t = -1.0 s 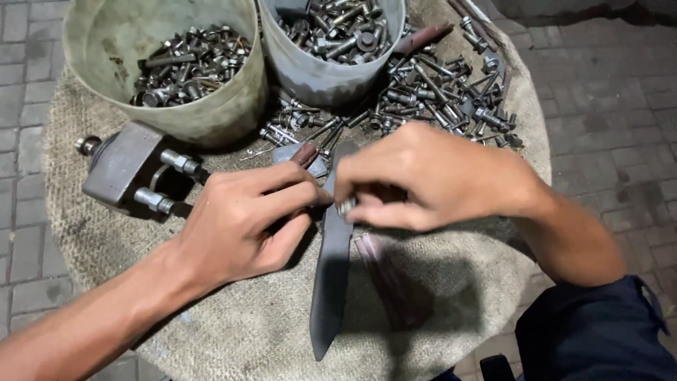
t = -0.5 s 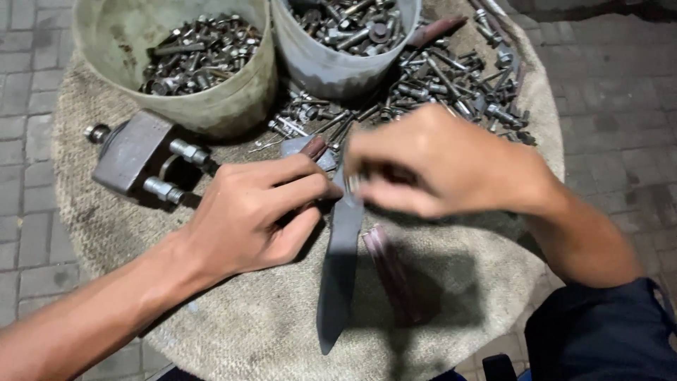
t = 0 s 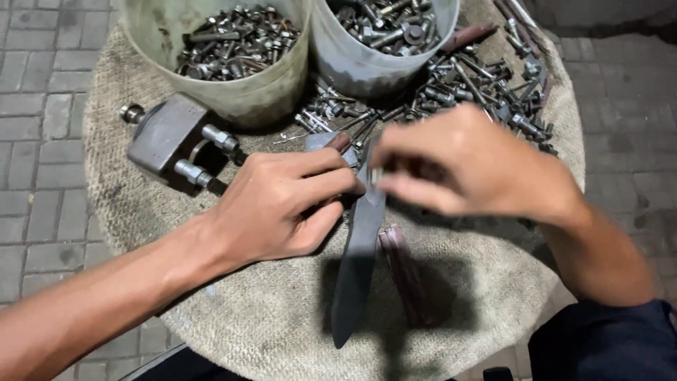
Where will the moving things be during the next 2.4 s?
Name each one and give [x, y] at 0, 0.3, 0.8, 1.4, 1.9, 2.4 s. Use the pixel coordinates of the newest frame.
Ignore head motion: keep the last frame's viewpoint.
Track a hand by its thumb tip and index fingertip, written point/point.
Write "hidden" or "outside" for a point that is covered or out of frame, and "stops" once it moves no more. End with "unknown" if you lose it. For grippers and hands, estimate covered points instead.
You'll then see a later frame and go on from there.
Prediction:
small silver metal nut: [376, 178] [375, 190] [381, 185] [388, 178] [373, 189] [378, 197]
left hand: [330, 192]/[350, 196] [330, 192]/[347, 194] [318, 194]/[340, 207] [320, 193]/[344, 195] [322, 195]/[352, 191] [327, 195]/[350, 197]
right hand: [377, 177]/[371, 174] [376, 198]/[372, 188] [387, 167]/[408, 157] [385, 190]/[399, 169] [383, 207]/[377, 182] [382, 211]/[385, 194]

